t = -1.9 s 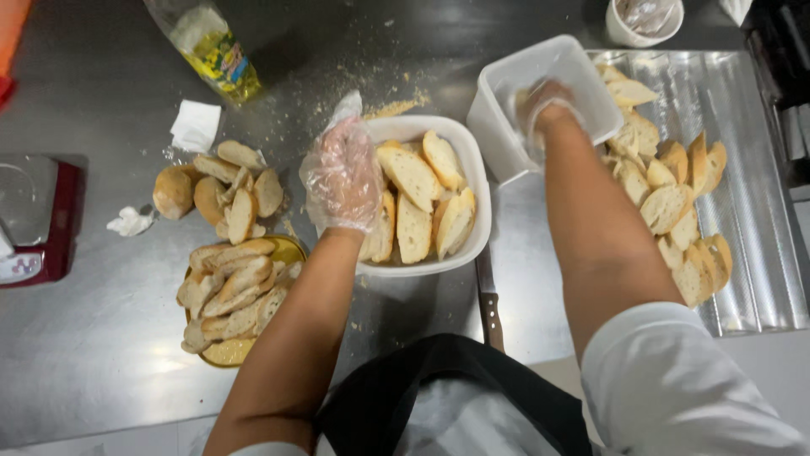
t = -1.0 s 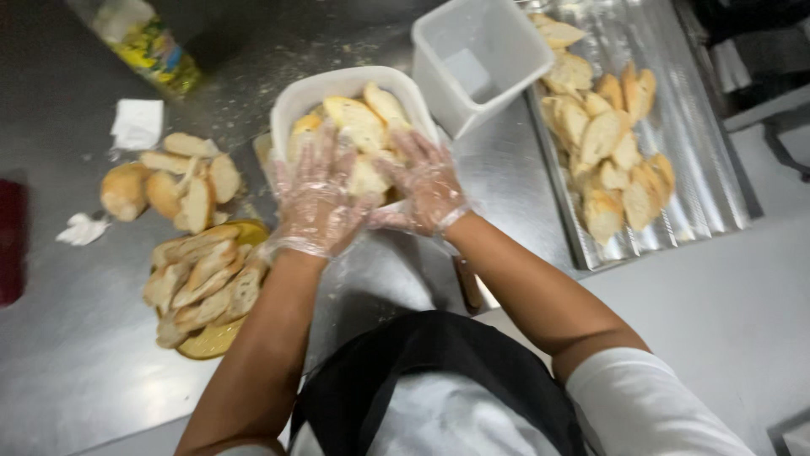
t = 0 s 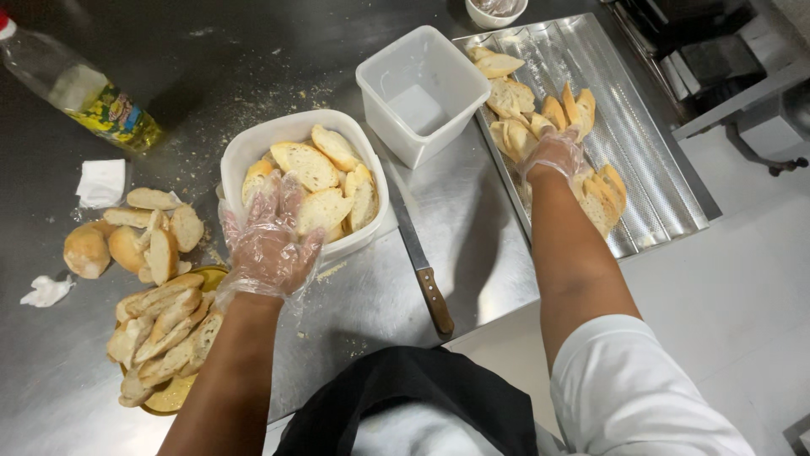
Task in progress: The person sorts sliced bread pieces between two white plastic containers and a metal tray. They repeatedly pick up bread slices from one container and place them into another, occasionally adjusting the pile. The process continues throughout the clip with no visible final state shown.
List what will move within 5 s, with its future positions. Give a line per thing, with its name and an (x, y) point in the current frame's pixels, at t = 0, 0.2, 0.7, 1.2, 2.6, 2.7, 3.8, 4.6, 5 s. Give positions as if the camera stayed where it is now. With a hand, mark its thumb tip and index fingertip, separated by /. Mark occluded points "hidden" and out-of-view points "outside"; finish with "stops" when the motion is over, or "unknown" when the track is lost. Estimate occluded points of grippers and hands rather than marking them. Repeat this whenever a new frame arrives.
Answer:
large rounded white plastic container: (306, 190) (306, 190) (306, 190) (306, 190) (306, 190) (306, 190) (306, 190) (313, 193) (283, 142)
small square white plastic container: (421, 94) (421, 94) (421, 94) (421, 94) (421, 94) (421, 94) (421, 94) (428, 97) (482, 100)
handful of long bread slices: (538, 142) (536, 139) (579, 121) (527, 82) (335, 145) (327, 146) (300, 179) (303, 174) (267, 114)
left hand: (319, 233)/(292, 185) (319, 233)/(292, 187) (319, 236)/(292, 188) (288, 174)/(263, 144) (316, 157)/(290, 130) (317, 157)/(292, 133) (274, 191)/(260, 157) (323, 265)/(341, 233) (298, 197)/(299, 178)
right hand: (524, 164)/(546, 136) (528, 163)/(549, 139) (576, 117)/(590, 101) (515, 84)/(517, 82) (342, 125)/(333, 111) (334, 134)/(323, 111) (311, 184)/(317, 136) (426, 158)/(441, 128) (438, 159)/(444, 160)

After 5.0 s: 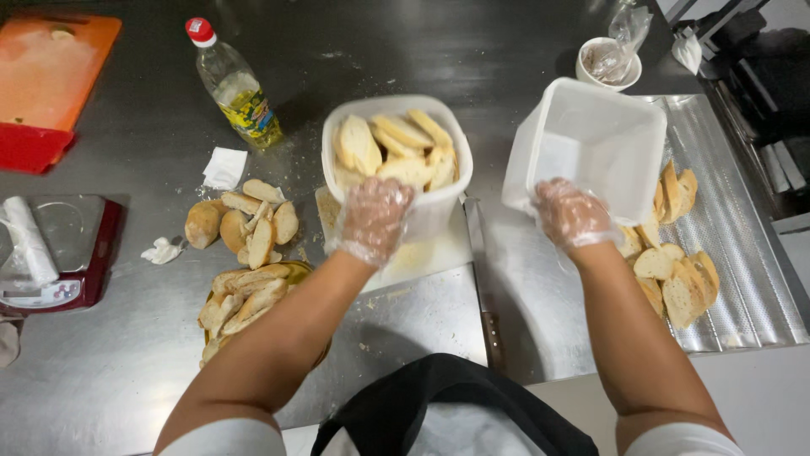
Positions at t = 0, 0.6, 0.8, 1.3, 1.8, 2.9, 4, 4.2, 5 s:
large rounded white plastic container: (396, 162) (359, 114) (368, 111) stops
small square white plastic container: (587, 155) (408, 241) (396, 231) (398, 238) stops
handful of long bread slices: (392, 137) (353, 88) (362, 87) stops
bunch of small bread slices: (243, 308) (243, 308) (243, 308) (235, 328) (242, 325) (391, 253) (371, 252) (376, 247) (368, 262)
few crusty bread slices: hidden hidden hidden hidden hidden (238, 289) (250, 285) (259, 287) (261, 304)
left hand: (403, 213)/(408, 197) (362, 162)/(351, 134) (270, 217)/(255, 203) (255, 376)/(200, 304) (261, 352)/(228, 305) (385, 239)/(376, 197) (270, 293)/(235, 269) (270, 292)/(243, 278) (266, 306)/(253, 295)
right hand: (536, 203)/(540, 205) (408, 318)/(390, 308) (355, 314)/(349, 284) (296, 348)/(220, 320) (292, 349)/(246, 318) (409, 253)/(399, 209) (381, 266)/(393, 246) (387, 263)/(399, 254) (379, 274)/(379, 245)

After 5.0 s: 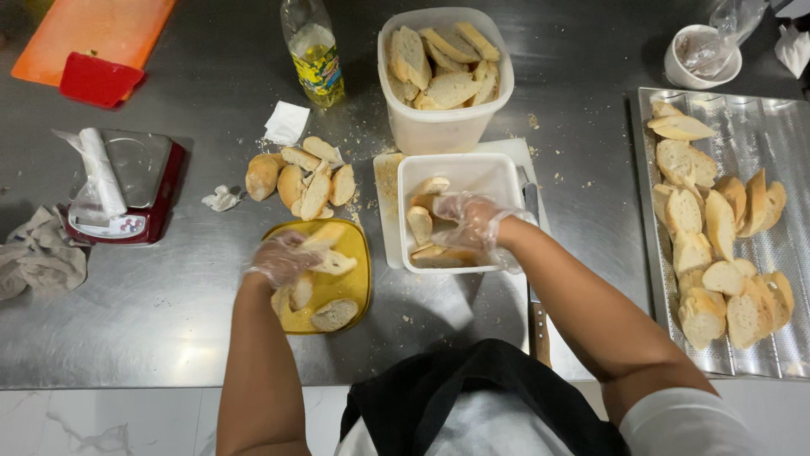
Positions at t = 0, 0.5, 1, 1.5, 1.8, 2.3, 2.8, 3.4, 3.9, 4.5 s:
large rounded white plastic container: (444, 76) (444, 76) (444, 76) (444, 76) (444, 76) (444, 76) (440, 72) (420, 90) (424, 87) (409, 63)
small square white plastic container: (459, 213) (459, 213) (459, 213) (459, 213) (459, 213) (473, 211) (605, 113) (611, 93) (608, 89) (577, 158)
handful of long bread slices: (440, 51) (440, 51) (440, 51) (440, 51) (440, 51) (440, 51) (442, 50) (424, 62) (432, 62) (410, 33)
bunch of small bread slices: (433, 228) (450, 233) (450, 233) (450, 233) (450, 233) (489, 222) (608, 117) (603, 99) (597, 95) (575, 152)
few crusty bread slices: (316, 256) (477, 175) (454, 203) hidden hidden hidden hidden hidden hidden hidden
small oval bread slice: (334, 314) (334, 314) (334, 314) (334, 316) (350, 304) hidden hidden hidden hidden hidden
left hand: (319, 259)/(307, 247) (445, 214)/(427, 177) (307, 195)/(297, 194) (339, 300)/(315, 271) (365, 307)/(353, 283) (427, 180)/(404, 146) (460, 127)/(450, 102) (417, 117)/(409, 120) (411, 132)/(418, 121) (461, 147)/(441, 130)
right hand: (436, 243)/(437, 214) (455, 183)/(441, 185) (444, 228)/(457, 190) (459, 226)/(467, 198) (449, 220)/(455, 192) (535, 207)/(541, 197) (632, 138)/(628, 148) (656, 214)/(694, 200) (618, 125)/(612, 137) (595, 206)/(605, 186)

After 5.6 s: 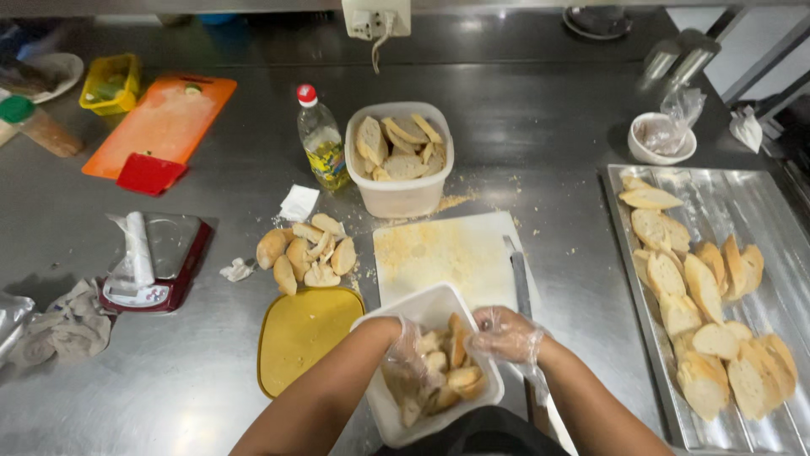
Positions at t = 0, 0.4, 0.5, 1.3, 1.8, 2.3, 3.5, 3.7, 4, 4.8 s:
small square white plastic container: (428, 365) (426, 359) (431, 361) (440, 366) (440, 361) (451, 297) (451, 286) (454, 286) (459, 289) (454, 294)
bunch of small bread slices: (437, 370) (436, 365) (436, 372) (440, 383) (440, 380) (452, 322) (308, 336) (310, 334) (310, 345) (310, 345)
left hand: (428, 389)/(416, 366) (426, 388)/(412, 377) (432, 393)/(421, 381) (436, 394)/(430, 381) (435, 385)/(430, 371) (457, 320)/(453, 303) (315, 329)/(292, 303) (317, 328)/(289, 301) (319, 325)/(297, 295) (462, 302)/(456, 280)
right hand: (464, 345)/(469, 342) (464, 341)/(476, 331) (462, 322)/(476, 297) (431, 320)/(424, 292) (433, 310)/(431, 294) (467, 253)/(465, 246) (449, 325)/(458, 315) (454, 327)/(459, 317) (458, 326)/(458, 318) (465, 295)/(469, 288)

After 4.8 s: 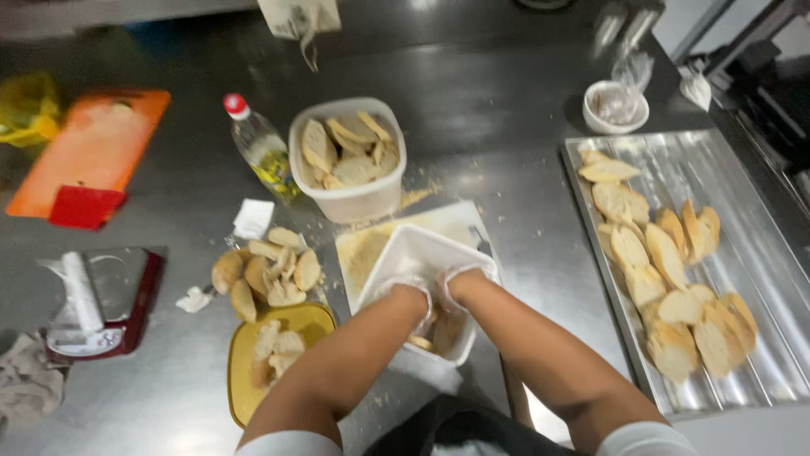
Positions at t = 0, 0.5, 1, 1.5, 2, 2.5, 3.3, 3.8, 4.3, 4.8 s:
handful of golden bread pieces: (419, 328) (427, 336) (431, 329) (257, 324) (280, 330) (314, 350) (312, 332) (312, 332) hidden hidden
couple of bread slices: hidden hidden hidden (445, 329) (445, 329) (445, 329) (450, 333) (453, 335) (386, 264) (265, 371)
pointed bread slices: hidden hidden hidden (432, 295) (437, 297) (438, 299) (447, 267) (445, 263) (452, 227) (290, 360)
left hand: (438, 304)/(431, 281) (448, 288)/(439, 254) (451, 298)/(441, 251) (261, 357)/(239, 326) (286, 350)/(272, 322) (304, 345)/(313, 330) (469, 315)/(453, 320) (456, 297)/(443, 284) (397, 281)/(390, 255) (274, 366)/(234, 350)
right hand: (443, 293)/(446, 284) (449, 316)/(454, 311) (450, 313)/(456, 308) (445, 312)/(448, 300) (449, 312)/(450, 300) (461, 309)/(457, 306) (462, 285)/(461, 268) (458, 271)/(453, 258) (443, 244)/(442, 224) (291, 376)/(288, 358)

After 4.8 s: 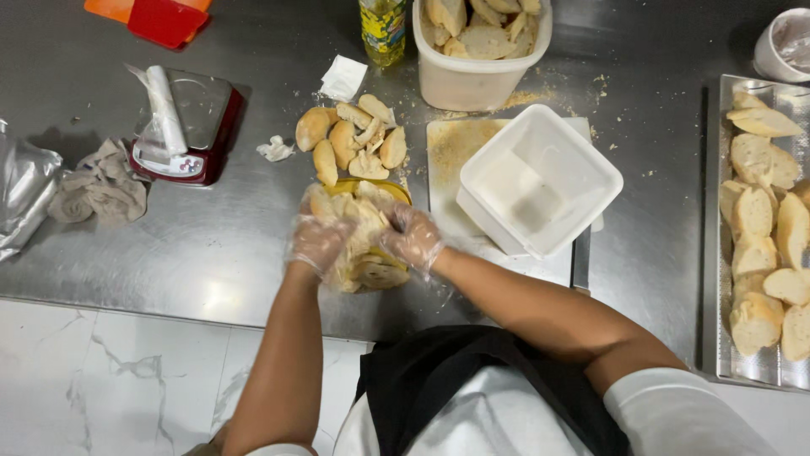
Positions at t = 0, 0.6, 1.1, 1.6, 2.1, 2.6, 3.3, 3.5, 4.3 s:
small square white plastic container: (538, 181) (572, 178) (566, 161) (560, 176) (554, 161) (573, 167) (594, 172) stops
stack of long bread slices: (772, 228) (772, 228) (772, 228) (772, 228) (780, 217) (786, 224) (657, 122) (569, 150) (559, 149)
left hand: (356, 219)/(316, 193) (535, 229)/(554, 197) (585, 229)/(588, 212) (511, 195)/(522, 144) (500, 187)/(510, 136) (517, 192)/(526, 134) (692, 176)/(692, 86) (605, 170)/(597, 121) (582, 154)/(551, 139)
right hand: (373, 233)/(370, 215) (687, 167)/(714, 151) (773, 253)/(780, 247) (609, 165)/(598, 147) (765, 190)/outside (788, 232)/outside (699, 140)/(721, 107) (612, 162)/(626, 138) (593, 138)/(580, 119)

